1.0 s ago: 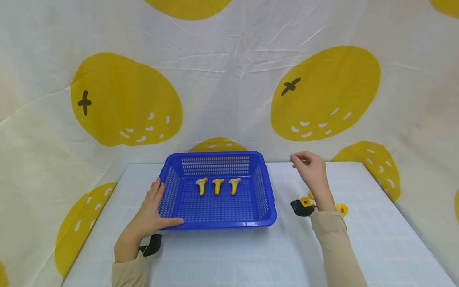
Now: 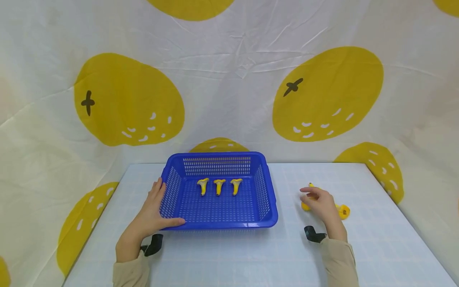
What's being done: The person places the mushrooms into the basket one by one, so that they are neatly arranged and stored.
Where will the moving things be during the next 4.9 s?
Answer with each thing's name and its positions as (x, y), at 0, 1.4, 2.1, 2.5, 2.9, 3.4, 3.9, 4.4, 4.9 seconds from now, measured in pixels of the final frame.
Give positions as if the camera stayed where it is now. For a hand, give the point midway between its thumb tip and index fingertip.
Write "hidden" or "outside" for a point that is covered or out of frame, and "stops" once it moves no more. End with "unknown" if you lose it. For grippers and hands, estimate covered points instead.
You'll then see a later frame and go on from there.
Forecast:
yellow chanterelle mushroom: (306, 206) (308, 203) (307, 203) (308, 203) (309, 201) (301, 190) (292, 174) (265, 163) (233, 169)
right hand: (302, 196) (303, 206) (303, 204) (304, 202) (304, 197) (295, 183) (286, 167) (258, 157) (226, 164)

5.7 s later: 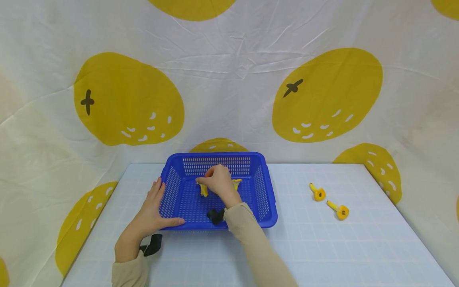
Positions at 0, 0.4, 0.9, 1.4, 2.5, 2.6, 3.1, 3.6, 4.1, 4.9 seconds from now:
yellow chanterelle mushroom: (204, 189) (203, 198) (204, 205) stops
right hand: (198, 183) (196, 194) (198, 201) (199, 204) (199, 206) (200, 206) (200, 204) (199, 204) (197, 190) (252, 162)

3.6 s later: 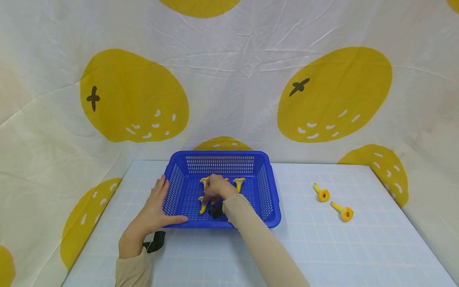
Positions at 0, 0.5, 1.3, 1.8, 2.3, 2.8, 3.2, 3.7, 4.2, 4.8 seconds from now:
yellow chanterelle mushroom: (344, 212) (344, 212) (344, 212) (344, 212) (344, 212) (342, 212) (343, 211) (346, 204) (345, 196) (338, 187)
right hand: (203, 202) (200, 188) (256, 162) (318, 170) (357, 198) (347, 211) (349, 211) (353, 204) (353, 195) (348, 184)

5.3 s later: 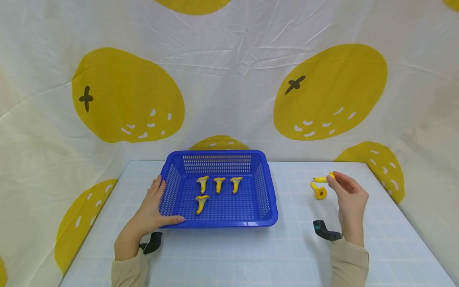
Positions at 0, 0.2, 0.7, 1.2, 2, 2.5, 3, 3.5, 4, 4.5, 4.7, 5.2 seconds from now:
yellow chanterelle mushroom: (326, 179) (322, 177) (307, 172) (286, 162) (248, 162) (230, 174) (224, 184) (220, 195) (220, 202) stops
right hand: (335, 174) (332, 171) (313, 165) (289, 152) (243, 154) (223, 169) (218, 180) (216, 191) (215, 200) stops

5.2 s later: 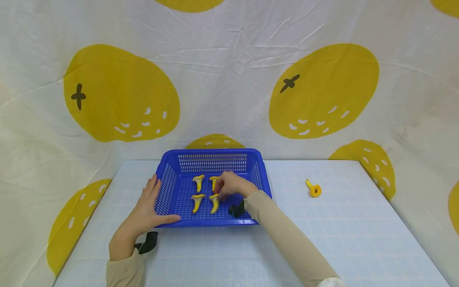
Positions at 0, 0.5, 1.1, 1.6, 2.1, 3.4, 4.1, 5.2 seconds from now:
right hand: (213, 199) (214, 199) (215, 198) (214, 198) (214, 197) (252, 156) (317, 168) (318, 191)

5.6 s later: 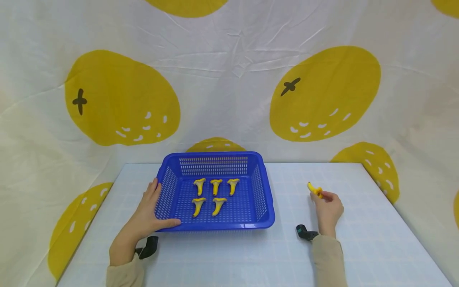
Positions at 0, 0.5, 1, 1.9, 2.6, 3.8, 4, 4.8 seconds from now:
yellow chanterelle mushroom: (315, 190) (316, 188) (312, 177) (285, 152) (248, 158) (235, 200) (238, 203) (238, 207)
right hand: (320, 194) (322, 192) (319, 180) (293, 153) (252, 152) (232, 195) (233, 198) (235, 203)

